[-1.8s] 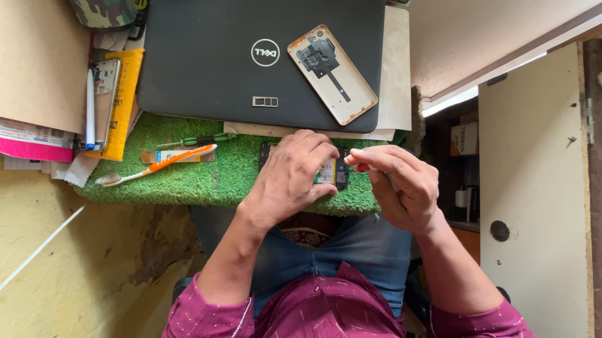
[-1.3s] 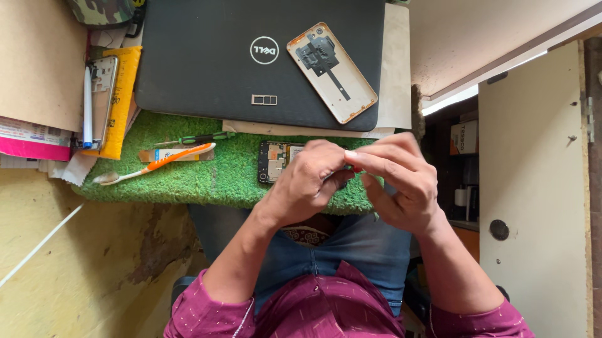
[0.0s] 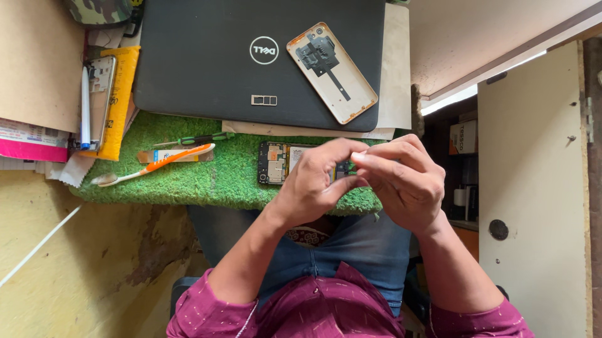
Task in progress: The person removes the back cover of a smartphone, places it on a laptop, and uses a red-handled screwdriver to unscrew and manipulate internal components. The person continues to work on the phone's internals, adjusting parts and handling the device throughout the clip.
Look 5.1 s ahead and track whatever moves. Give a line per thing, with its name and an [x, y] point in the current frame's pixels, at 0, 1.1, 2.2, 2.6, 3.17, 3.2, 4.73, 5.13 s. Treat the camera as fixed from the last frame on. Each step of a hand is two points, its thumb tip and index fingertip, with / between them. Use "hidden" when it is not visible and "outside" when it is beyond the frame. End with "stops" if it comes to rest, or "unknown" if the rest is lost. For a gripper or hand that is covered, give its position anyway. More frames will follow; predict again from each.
red and white screwdriver: hidden [368, 162] [409, 164] [399, 155] [381, 151] [381, 151] [361, 160] [362, 161]
left hand: [361, 177]/[363, 159] [346, 174]/[342, 168] [343, 112]/[336, 110] [339, 129]/[338, 124] [329, 166]/[332, 148] [329, 166]/[332, 148] [335, 196]/[342, 145] [337, 192]/[341, 150]
right hand: [358, 170]/[357, 154] [366, 166]/[373, 147] [405, 165]/[420, 145] [403, 155]/[417, 132] [381, 150]/[391, 126] [381, 150]/[390, 127] [353, 160]/[359, 137] [350, 161]/[359, 138]

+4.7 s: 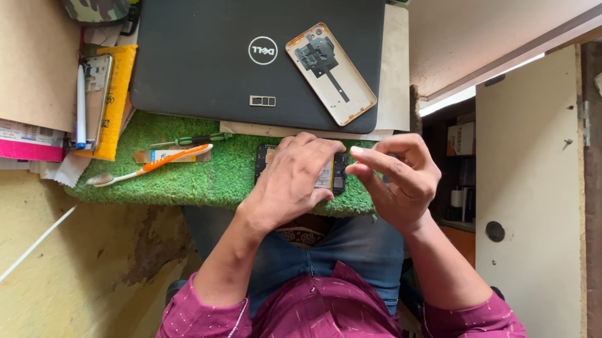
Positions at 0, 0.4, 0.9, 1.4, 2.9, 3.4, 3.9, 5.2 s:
red and white screwdriver: [358, 163] [359, 164] [363, 162] [363, 164] [374, 157] [404, 151] [411, 157] [379, 139]
right hand: [351, 163]/[356, 140] [347, 164]/[356, 141] [362, 159]/[363, 141] [369, 169]/[364, 152] [368, 159]/[377, 140] [411, 147]/[422, 131] [415, 154]/[426, 137] [377, 138]/[389, 119]

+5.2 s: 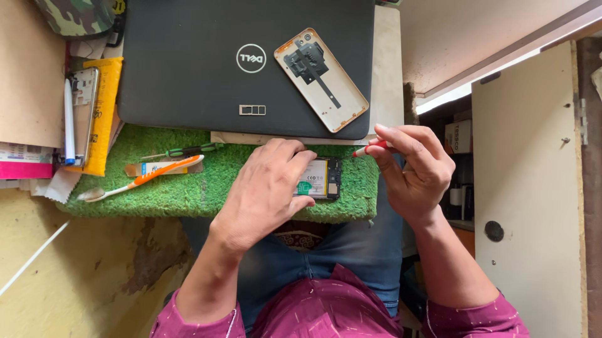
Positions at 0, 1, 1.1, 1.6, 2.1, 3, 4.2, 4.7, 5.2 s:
red and white screwdriver: [371, 148] [351, 145] [351, 144] [356, 148] [361, 146] [362, 145] [384, 145] [401, 147] [401, 147]
left hand: [311, 201]/[311, 155] [313, 201]/[311, 152] [314, 200]/[312, 151] [332, 198]/[325, 151] [339, 188]/[332, 150] [332, 162]/[337, 150] [339, 154]/[338, 156] stops
right hand: [369, 147]/[380, 128] [352, 145]/[350, 126] [354, 144]/[347, 125] [353, 159]/[356, 135] [349, 145]/[359, 123] [361, 147]/[365, 125] [392, 146]/[397, 124] [411, 148]/[418, 126] [410, 148]/[416, 125]

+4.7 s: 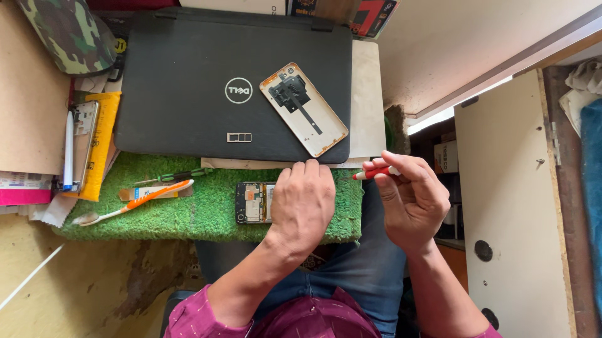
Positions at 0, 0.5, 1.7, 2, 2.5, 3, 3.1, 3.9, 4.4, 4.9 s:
red and white screwdriver: [371, 174] [370, 174] [350, 181] [339, 180] [323, 191] [307, 196] [313, 195] [310, 199] [316, 197] [316, 198]
opened black smartphone: [281, 203] [280, 203] [281, 202] [279, 203] [276, 204] [272, 206] stops
left hand: [321, 180]/[319, 180] [320, 181]/[318, 182] [301, 201]/[292, 182] [290, 228]/[289, 183] [289, 227]/[287, 186] [288, 228]/[284, 178] [280, 229]/[276, 178] [243, 226]/[239, 182] [245, 227]/[240, 182] [238, 228]/[240, 178]
right hand: [380, 175]/[384, 154] [379, 174]/[383, 153] [351, 183]/[354, 161] [339, 178]/[341, 158] [313, 210]/[319, 179] [315, 200]/[305, 190] [310, 209]/[307, 188] [304, 201]/[306, 184] [309, 200]/[314, 182] [309, 201]/[313, 183]

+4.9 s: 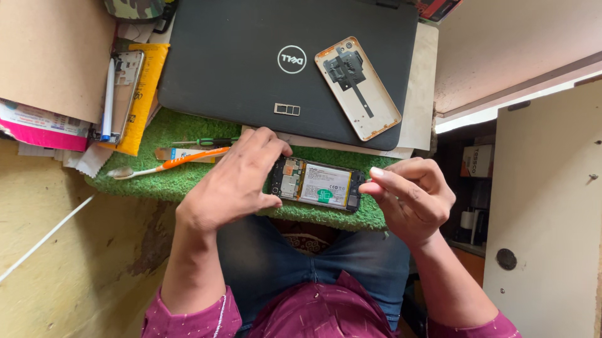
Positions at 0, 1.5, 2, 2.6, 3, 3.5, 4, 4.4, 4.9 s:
red and white screwdriver: [373, 182] [376, 187] [385, 180] [388, 181] [393, 177] [401, 177] [427, 178] [428, 184] [394, 178]
left hand: [278, 203]/[288, 152] [284, 204]/[290, 154] [351, 187]/[350, 178] [360, 188]/[357, 181] [359, 188]/[356, 182] [365, 190]/[357, 182] [364, 140]/[364, 133] [362, 132]/[372, 114] [342, 202]/[341, 170]
right hand: [362, 184]/[375, 166] [359, 188]/[373, 166] [376, 179]/[391, 158] [397, 192]/[397, 170] [396, 178]/[403, 163] [409, 178]/[417, 161] [440, 178]/[453, 164] [437, 184]/[451, 171] [397, 179]/[407, 162]

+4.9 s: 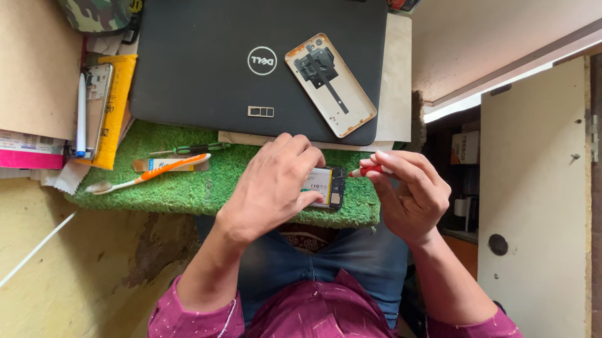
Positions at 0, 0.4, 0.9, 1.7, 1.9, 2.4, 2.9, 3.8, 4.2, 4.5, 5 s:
red and white screwdriver: [368, 171] [366, 169] [345, 175] [342, 175] [344, 170] [346, 174] [342, 173] [347, 174] stops
left hand: [320, 199]/[316, 166] [313, 208]/[315, 167] [315, 209]/[316, 165] [315, 209]/[315, 164] [314, 210]/[315, 164] [338, 182]/[342, 159] [330, 177]/[344, 167] [347, 180]/[348, 161] [345, 181]/[350, 166] [347, 183]/[357, 172] [345, 186]/[358, 175]
right hand: [371, 172]/[378, 154] [368, 169]/[376, 153] [349, 176]/[344, 162] [331, 182]/[344, 155] [340, 168]/[341, 149] [343, 169]/[348, 149] [340, 168]/[335, 155] [340, 178]/[342, 157] [345, 176]/[340, 162] [350, 171]/[347, 153] [348, 174]/[342, 158]

